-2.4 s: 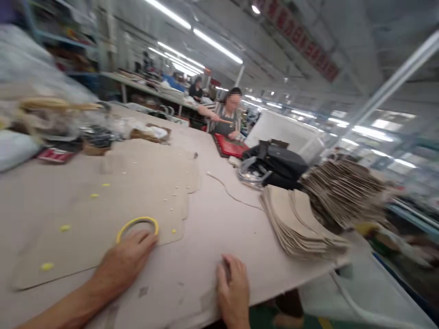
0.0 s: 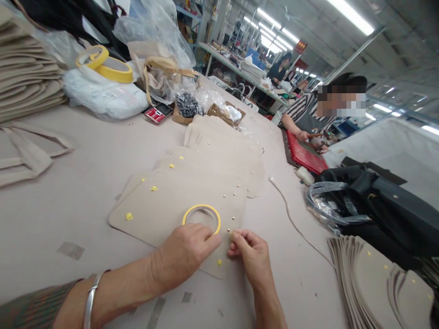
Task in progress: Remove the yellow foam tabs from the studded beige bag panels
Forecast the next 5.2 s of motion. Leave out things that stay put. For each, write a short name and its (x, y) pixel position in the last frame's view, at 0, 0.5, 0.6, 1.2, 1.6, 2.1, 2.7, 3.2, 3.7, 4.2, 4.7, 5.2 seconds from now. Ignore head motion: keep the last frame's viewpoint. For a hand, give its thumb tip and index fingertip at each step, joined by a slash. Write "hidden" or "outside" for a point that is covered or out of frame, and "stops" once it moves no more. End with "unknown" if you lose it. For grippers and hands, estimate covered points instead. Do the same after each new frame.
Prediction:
thin yellow tape roll: (202, 223) (200, 225) (200, 225) (200, 223) (199, 225) (198, 226) (194, 219) (193, 221) (192, 221) (192, 220) (193, 221) (198, 208)
left hand: (212, 243)/(211, 251) (208, 246)/(207, 249) (207, 247)/(207, 249) (205, 243)/(208, 247) (210, 241)/(224, 222) (208, 246)/(214, 246) (205, 239)/(203, 247) (202, 240)/(201, 246) (200, 239)/(201, 244) (205, 234)/(217, 215) (202, 236)/(206, 242) (205, 220)/(209, 227)
right hand: (233, 231)/(231, 236) (227, 228)/(227, 236) (227, 226)/(226, 236) (230, 229)/(225, 231) (227, 241)/(221, 240) (221, 247)/(212, 252) (227, 218)/(226, 226) (222, 217)/(222, 225) (225, 221)/(221, 224) (222, 232)/(217, 225) (219, 237)/(210, 238) (220, 211)/(221, 218)

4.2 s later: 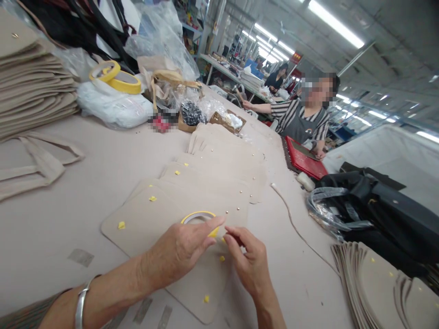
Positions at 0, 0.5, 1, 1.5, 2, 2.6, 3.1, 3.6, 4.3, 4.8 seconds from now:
thin yellow tape roll: (200, 226) (200, 227) (204, 213) (200, 217) (200, 216) (205, 217) (214, 223) (224, 229) (211, 222) (210, 222)
left hand: (212, 239)/(224, 221) (209, 241)/(212, 248) (211, 226)/(215, 233) (210, 235)/(210, 238) (208, 232)/(209, 237) (213, 230)/(224, 226) unknown
right hand: (228, 237)/(223, 231) (225, 243)/(217, 244) (225, 217)/(226, 224) (226, 207)/(225, 214) (229, 212)/(227, 213) (229, 218)/(223, 215) unknown

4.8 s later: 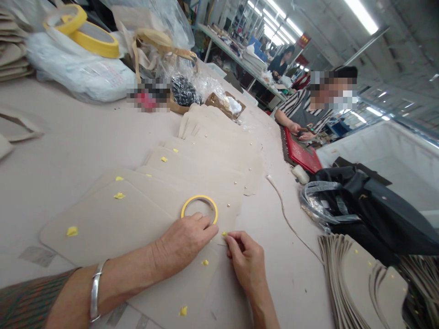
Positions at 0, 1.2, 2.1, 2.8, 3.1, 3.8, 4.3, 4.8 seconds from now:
thin yellow tape roll: (200, 215) (206, 226) (196, 192) (201, 204) (205, 201) (211, 210) (208, 196) (205, 192)
left hand: (206, 235)/(207, 238) (214, 249)/(220, 251) (205, 208)/(206, 211) (208, 221)/(209, 225) (210, 218)/(211, 223) (220, 224)/(225, 226) (219, 209)/(219, 217) (214, 211)/(213, 213)
right hand: (229, 236)/(226, 237) (227, 251)/(217, 252) (230, 209)/(229, 217) (230, 214)/(227, 218) (229, 213)/(226, 220) (230, 227)/(223, 226) (230, 206)/(227, 211) (233, 202)/(232, 209)

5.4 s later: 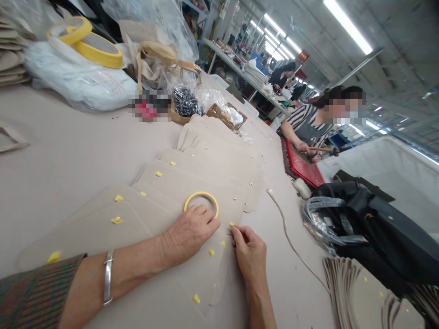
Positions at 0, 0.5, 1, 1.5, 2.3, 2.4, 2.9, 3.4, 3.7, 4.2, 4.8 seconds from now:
thin yellow tape roll: (201, 209) (208, 213) (210, 222) (209, 211) (203, 206) (201, 206) (203, 206) (199, 184) (201, 204) (199, 200) (202, 218)
left hand: (209, 227)/(210, 231) (213, 230)/(218, 234) (220, 241)/(231, 231) (221, 225)/(219, 233) (212, 226)/(211, 229) (211, 226)/(210, 229) (212, 225)/(211, 227) (206, 199)/(209, 200) (205, 215)/(208, 221) (201, 216)/(202, 221) (209, 234)/(224, 218)
right hand: (235, 227)/(232, 231) (230, 233)/(225, 236) (230, 244)/(221, 241) (231, 227)/(225, 230) (231, 207)/(230, 210) (232, 208)/(234, 206) (231, 208)/(227, 211) (240, 209)/(229, 200) (241, 212)/(229, 199) (241, 214)/(230, 200) (223, 240)/(216, 231)

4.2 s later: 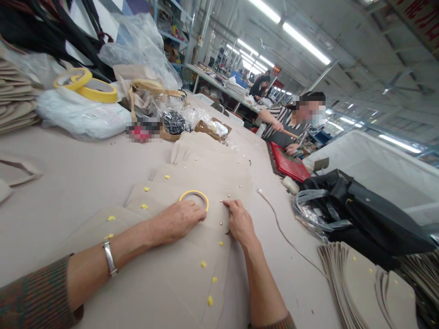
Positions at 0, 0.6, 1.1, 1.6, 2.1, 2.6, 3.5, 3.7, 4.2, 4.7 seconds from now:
thin yellow tape roll: (193, 205) (197, 218) (199, 221) (199, 214) (199, 215) (199, 216) (205, 218) (201, 218) (198, 213) (198, 214)
left hand: (197, 218)/(198, 223) (204, 231)/(216, 216) (209, 230)/(206, 237) (208, 230)/(207, 234) (207, 234)/(207, 236) (206, 234)/(206, 237) (211, 233)/(221, 225) (208, 230)/(210, 235) (208, 230)/(207, 234) (206, 233)/(206, 235)
right hand: (234, 213)/(222, 202) (216, 234)/(210, 227) (219, 235)/(213, 236) (226, 223)/(225, 229) (221, 221)/(220, 222) (222, 223)/(219, 225) (221, 235)/(212, 234) (222, 235)/(215, 236) (224, 211)/(224, 217) (222, 210)/(222, 210)

